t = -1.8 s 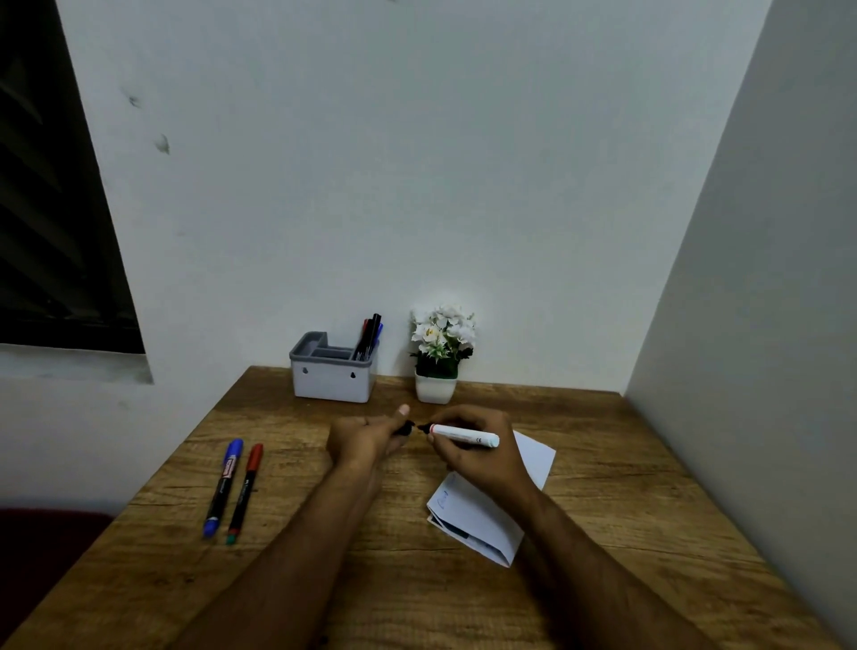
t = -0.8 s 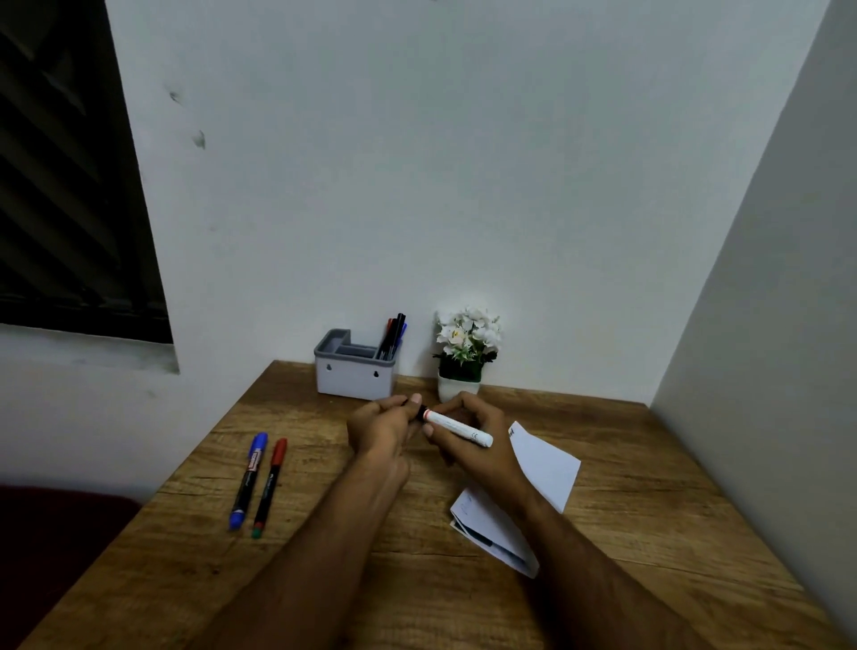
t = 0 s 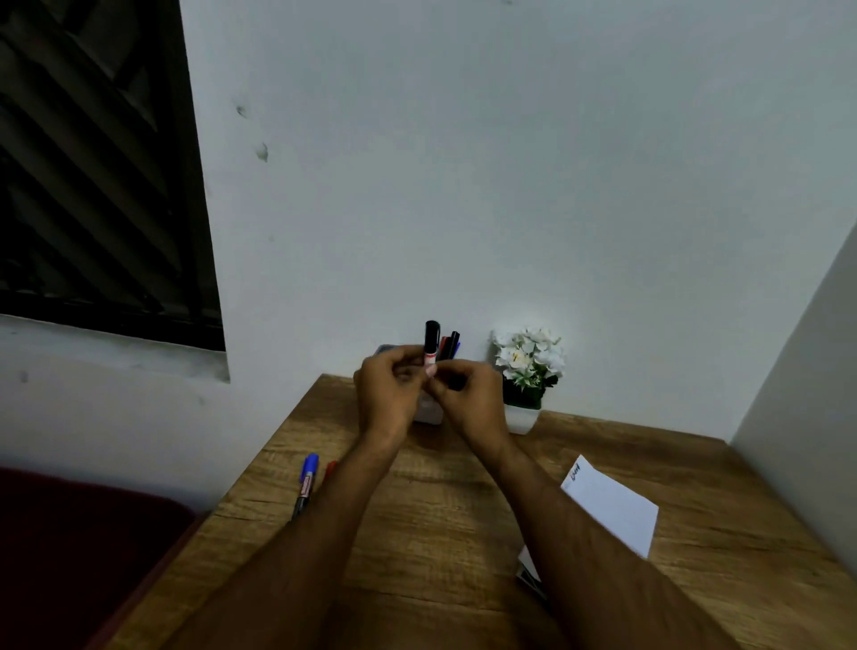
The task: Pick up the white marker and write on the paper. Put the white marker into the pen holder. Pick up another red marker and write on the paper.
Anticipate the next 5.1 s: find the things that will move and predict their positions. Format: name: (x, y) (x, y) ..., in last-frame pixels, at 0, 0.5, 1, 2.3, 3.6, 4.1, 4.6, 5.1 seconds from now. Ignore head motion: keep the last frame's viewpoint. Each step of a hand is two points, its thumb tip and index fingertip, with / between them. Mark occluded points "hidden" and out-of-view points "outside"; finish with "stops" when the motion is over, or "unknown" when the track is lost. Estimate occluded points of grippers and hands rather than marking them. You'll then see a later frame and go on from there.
black marker cap: (433, 335) (426, 332) (430, 356) stops
red marker: (329, 473) hidden hidden (435, 491) (579, 495) (656, 457) (663, 471) (624, 522)
red marker cap: (331, 468) hidden hidden (412, 437) (476, 460) (466, 468) stops
folded white paper: (591, 528) (591, 528) (591, 528) (591, 528) (591, 528) (591, 528) (585, 551) (575, 538)
left hand: (433, 370)/(427, 350) (426, 344)/(418, 334) (402, 387)/(392, 379) (406, 432)/(410, 424) (487, 466)/(474, 455) (555, 488)/(551, 492) (559, 522)/(564, 488) (545, 513)/(557, 479)
right hand: (425, 371)/(424, 367) (422, 348)/(424, 355) (423, 391)/(427, 384) (423, 455)/(430, 485) (547, 463)/(543, 480) (628, 437)/(615, 419) (603, 467)/(601, 467) (563, 528)/(561, 532)

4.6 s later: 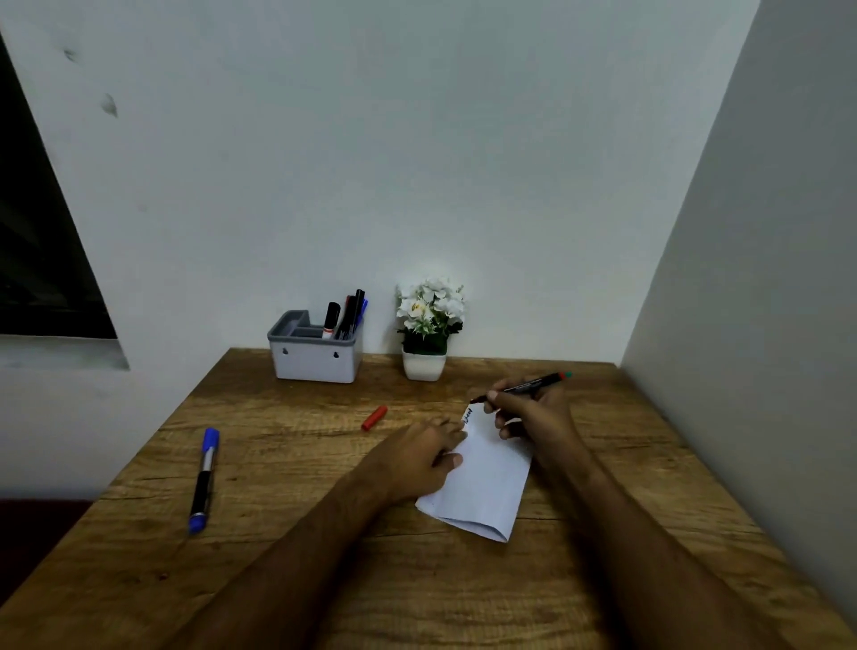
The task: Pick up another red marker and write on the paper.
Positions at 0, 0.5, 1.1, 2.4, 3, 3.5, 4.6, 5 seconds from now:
red marker: (525, 387) (487, 432) (481, 450) (476, 461) (476, 456) (478, 454) (497, 443) (504, 437)
left hand: (458, 451)/(465, 422) (446, 445)/(458, 414) (435, 446)/(450, 419) (437, 443)/(448, 416) (436, 441)/(448, 412) (436, 441)/(448, 412) (434, 442)/(447, 415) (419, 426)/(432, 401)
right hand: (494, 396)/(493, 397) (454, 454)/(454, 458) (449, 469)/(438, 467) (441, 480)/(432, 483) (445, 472)/(437, 477) (445, 470)/(437, 473) (461, 453)/(449, 455) (469, 444)/(457, 447)

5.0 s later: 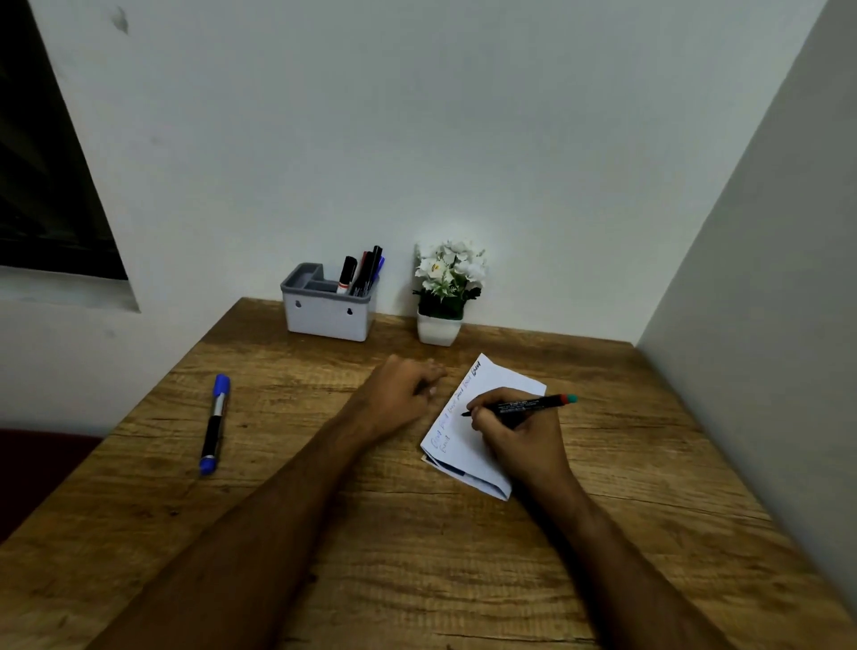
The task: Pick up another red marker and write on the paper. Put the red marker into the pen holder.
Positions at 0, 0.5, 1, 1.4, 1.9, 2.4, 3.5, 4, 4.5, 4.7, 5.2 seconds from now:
red marker: (520, 406) (520, 401) (517, 406) (489, 402) (470, 401) (461, 378) (314, 306) (316, 251) (317, 281) (310, 283) (310, 283)
red marker cap: (389, 377) (394, 377) (400, 378) (420, 380) (422, 386) (412, 371) (302, 266) (316, 210) (315, 254) (304, 260) (304, 260)
blue marker: (214, 423) (214, 423) (214, 423) (214, 423) (214, 423) (214, 423) (214, 423) (214, 423) (210, 442) (208, 449) (203, 469)
left hand: (431, 389)/(446, 366) (389, 375)/(400, 377) (407, 355)/(400, 352) (426, 365)/(416, 363) (426, 377)/(419, 373) (415, 369)/(407, 366) (320, 266)/(300, 245) (323, 225)/(315, 206) (313, 272)/(299, 260) (279, 305)/(271, 299) (226, 382)/(222, 375)
right hand: (483, 411)/(470, 413) (480, 406)/(470, 407) (475, 402)/(472, 398) (459, 390)/(442, 376) (437, 391)/(437, 386) (420, 369)/(423, 371) (321, 318)/(322, 312) (327, 249)/(319, 257) (340, 284)/(335, 272) (327, 326)/(321, 314) (316, 369)/(310, 359)

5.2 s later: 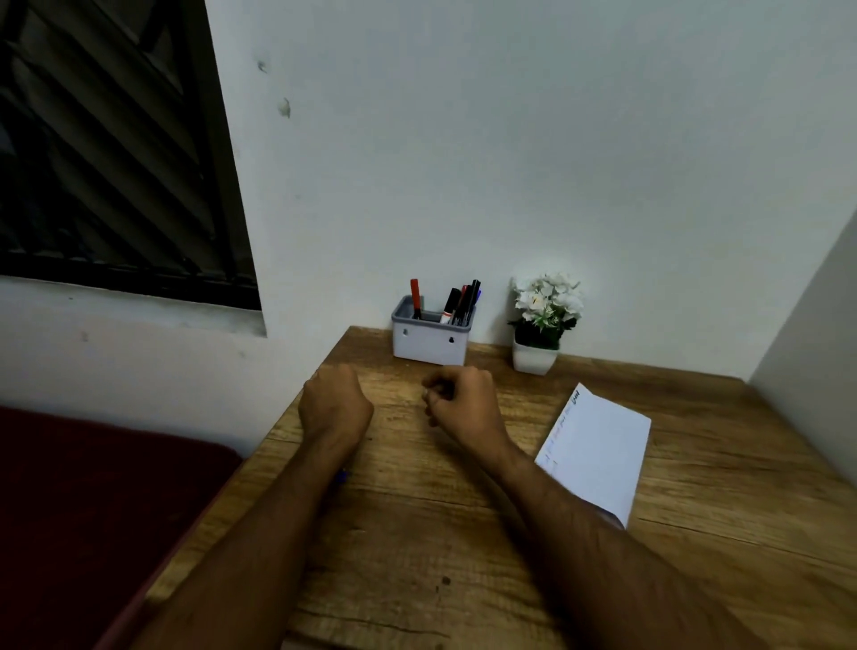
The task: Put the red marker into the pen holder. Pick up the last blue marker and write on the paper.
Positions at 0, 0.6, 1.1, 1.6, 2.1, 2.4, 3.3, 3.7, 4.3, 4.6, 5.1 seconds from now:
blue marker: (340, 473) (470, 417) (545, 428) (573, 411) (613, 370) (629, 395) (609, 446) (604, 449) (609, 447) (612, 445) (614, 440)
blue marker cap: hidden (454, 371) (434, 354) (491, 401) (477, 404) stops
folded white paper: (591, 456) (591, 456) (591, 456) (591, 456) (598, 470) (594, 464) (612, 469) stops
left hand: (353, 399)/(350, 392) (461, 373)/(455, 371) (434, 340)/(437, 353) (507, 403)/(489, 398) (562, 454)/(567, 432) (547, 458)/(566, 435) (534, 456)/(560, 430) stops
right hand: (430, 391)/(423, 382) (456, 394)/(458, 408) (521, 397)/(515, 424) (555, 383)/(549, 397) (607, 395)/(597, 375) (607, 397)/(593, 405) (578, 453)/(569, 451) (569, 456)/(561, 458) (576, 455)/(569, 458) (579, 454)/(571, 457) (580, 446)/(574, 448)

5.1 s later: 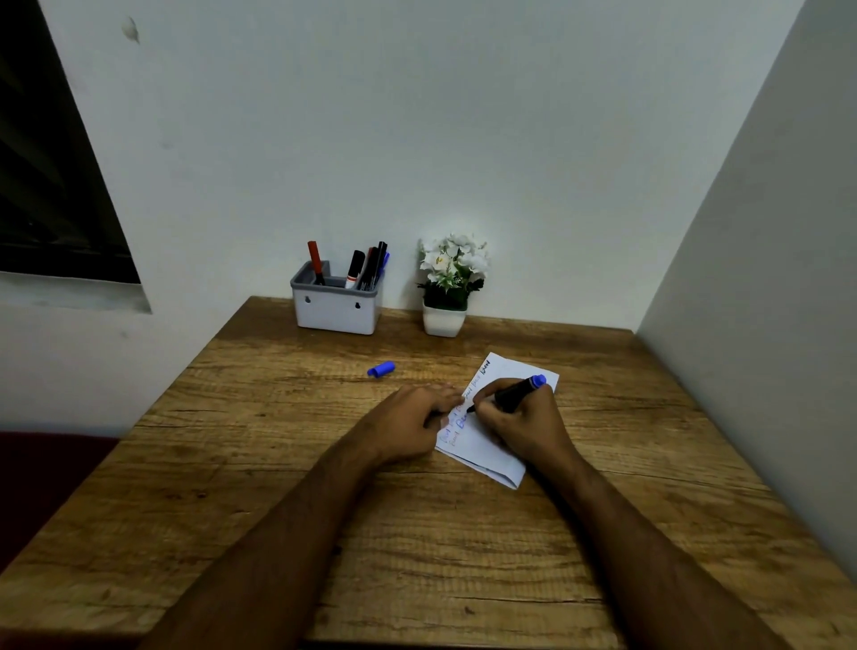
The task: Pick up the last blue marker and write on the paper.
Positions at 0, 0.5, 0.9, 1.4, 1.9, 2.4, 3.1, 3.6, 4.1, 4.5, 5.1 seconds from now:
blue marker: (509, 393) (510, 394) (513, 389) (518, 388) (509, 371) (500, 360) (482, 375) (482, 367) (439, 357) (372, 336) (333, 241)
blue marker cap: (382, 369) (382, 369) (382, 369) (382, 369) hidden hidden (429, 369) (438, 364) (394, 345) (342, 299) (337, 203)
left hand: (440, 416)/(463, 387) (440, 414)/(464, 387) (442, 413)/(463, 387) (443, 415)/(465, 389) (415, 362)/(421, 347) (400, 376)/(394, 365) (426, 369)/(425, 361) (435, 364)/(431, 356) (408, 362)/(407, 346) (355, 310)/(336, 294) (336, 221)/(329, 206)
right hand: (481, 402)/(475, 405) (481, 405)/(477, 409) (488, 398)/(481, 403) (491, 395)/(482, 398) (481, 376)/(476, 383) (470, 365)/(466, 371) (459, 366)/(449, 360) (464, 353)/(472, 371) (415, 346)/(419, 356) (383, 353)/(377, 331) (340, 242)/(336, 249)

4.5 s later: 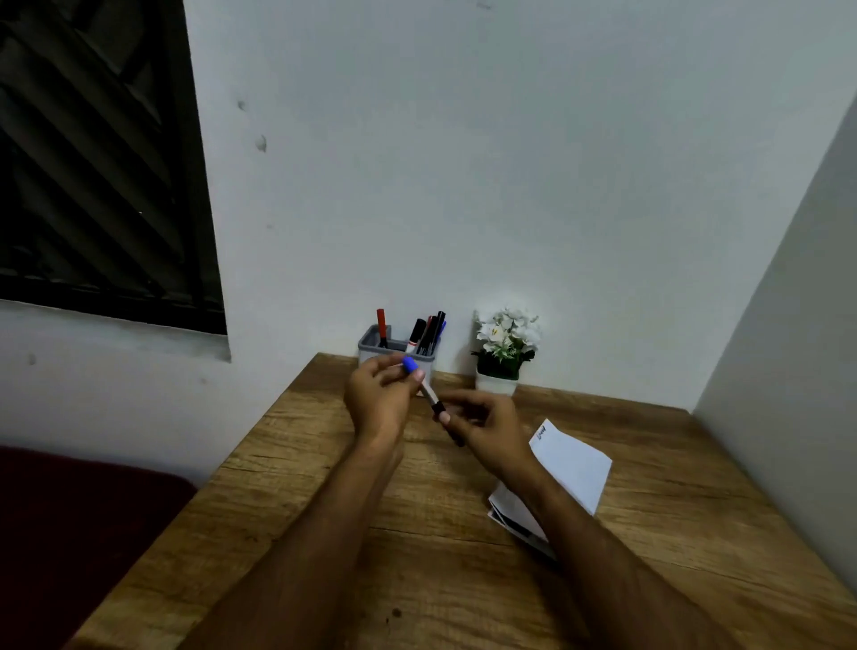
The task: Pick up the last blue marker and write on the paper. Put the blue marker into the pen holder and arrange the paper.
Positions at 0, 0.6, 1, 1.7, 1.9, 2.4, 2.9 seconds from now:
blue marker: (434, 401) (403, 312) (400, 339) (402, 346) stops
blue marker cap: (410, 365) (409, 279) (403, 312) (405, 331) stops
folded white paper: (552, 488) (552, 488) (552, 488) (552, 488) (544, 497) (530, 492) (513, 478)
left hand: (422, 376)/(405, 361) (407, 295)/(402, 282) (408, 321)/(399, 310) (456, 384)/(447, 374) (521, 454)/(495, 443) (500, 489)/(485, 447) (471, 456)/(453, 433)
right hand: (443, 417)/(438, 396) (408, 312)/(404, 318) (410, 327)/(408, 332) (499, 384)/(495, 371) (545, 429)/(536, 430) (572, 469)/(573, 483) (565, 478)/(573, 488)

